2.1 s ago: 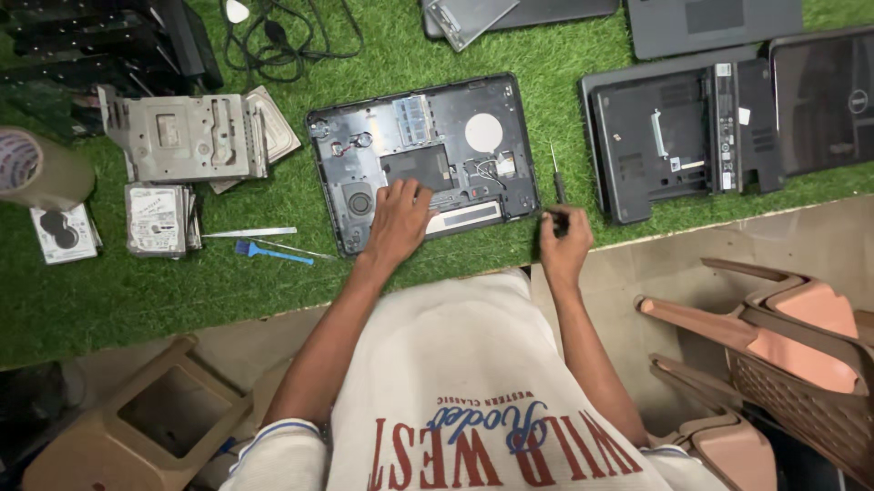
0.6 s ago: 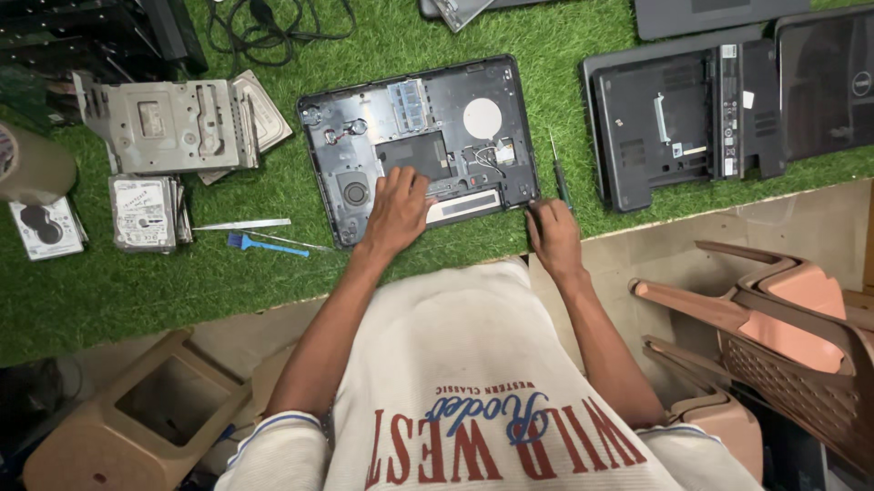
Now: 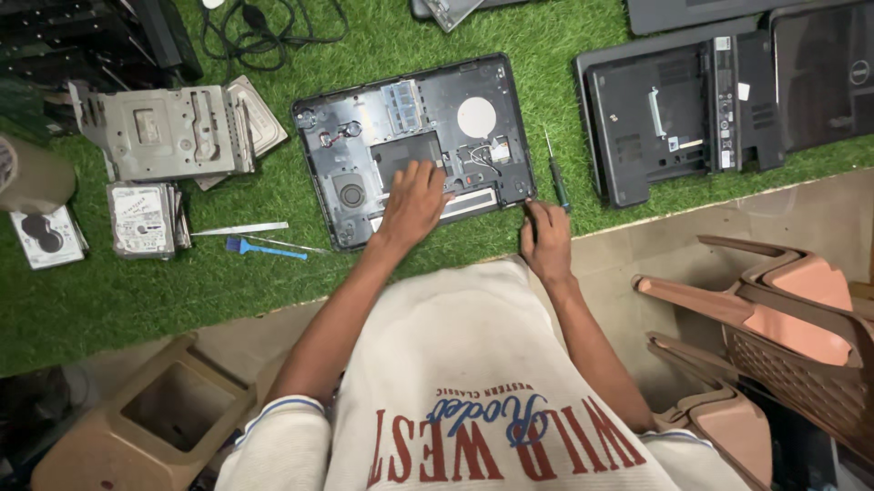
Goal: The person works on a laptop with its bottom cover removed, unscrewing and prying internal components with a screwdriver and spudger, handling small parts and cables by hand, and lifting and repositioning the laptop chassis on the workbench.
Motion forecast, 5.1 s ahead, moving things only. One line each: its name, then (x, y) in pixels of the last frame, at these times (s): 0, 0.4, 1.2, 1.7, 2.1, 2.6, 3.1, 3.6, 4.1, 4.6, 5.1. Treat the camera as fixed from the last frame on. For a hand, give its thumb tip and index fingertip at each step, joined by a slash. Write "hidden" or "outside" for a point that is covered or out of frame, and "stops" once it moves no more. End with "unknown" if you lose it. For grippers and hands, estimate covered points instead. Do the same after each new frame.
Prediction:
left hand: (451, 198)/(441, 182) (451, 196)/(442, 183) (519, 196)/(532, 182) (522, 207)/(535, 181) (415, 214)/(414, 188) (329, 273)/(324, 259) (346, 275)/(341, 244) (353, 286)/(349, 250) (352, 287)/(347, 251) (353, 270)/(345, 253) (346, 251)/(327, 229)

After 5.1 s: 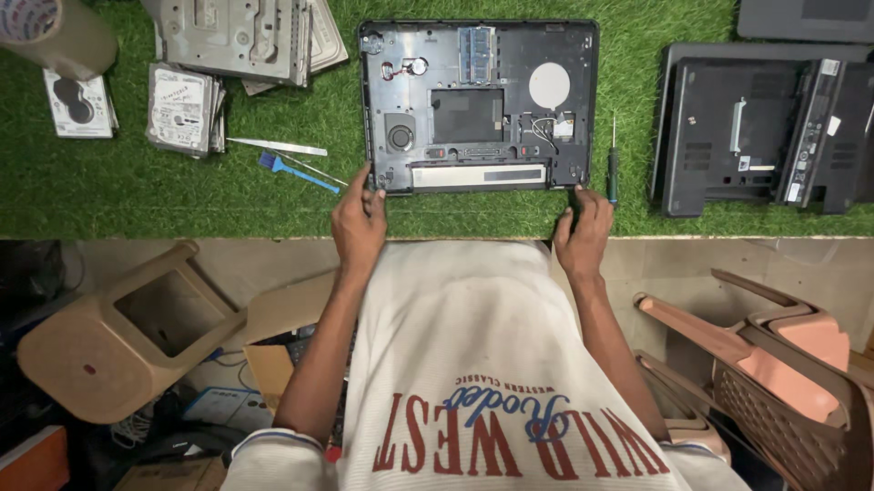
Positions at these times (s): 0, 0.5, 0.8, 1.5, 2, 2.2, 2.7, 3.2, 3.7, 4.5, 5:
left hand: (380, 195)/(366, 167) (379, 194)/(366, 165) (379, 196)/(370, 191) (368, 185)/(367, 182) (364, 181)/(365, 180) (354, 166)/(357, 160) (370, 133)/(361, 107) (404, 135)/(359, 82) (401, 143)/(360, 87) (402, 127)/(361, 83) (400, 124)/(360, 76)
right hand: (569, 210)/(579, 190) (570, 211)/(578, 190) (570, 210)/(579, 190) (570, 210)/(579, 189) (574, 209)/(579, 191) (598, 202)/(599, 191) (600, 148)/(608, 130) (585, 113)/(599, 91) (585, 118)/(597, 99) (590, 113)/(595, 94) (587, 124)/(596, 106)

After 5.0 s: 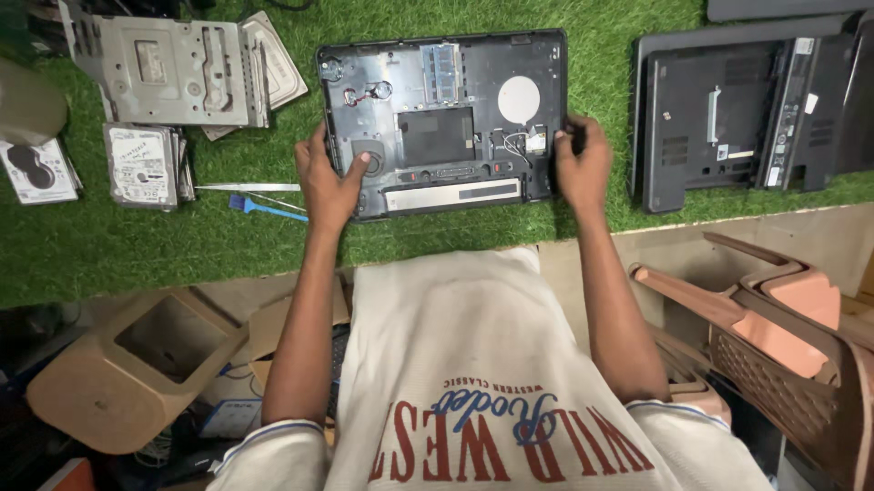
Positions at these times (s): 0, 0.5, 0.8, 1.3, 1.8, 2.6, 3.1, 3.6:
right hand: (561, 131)/(568, 112) (527, 147)/(532, 132) (527, 144)/(538, 129) (527, 134)/(539, 129) (534, 127)/(535, 125) (534, 133)/(533, 120) (529, 119)/(537, 115) (544, 108)/(549, 112)

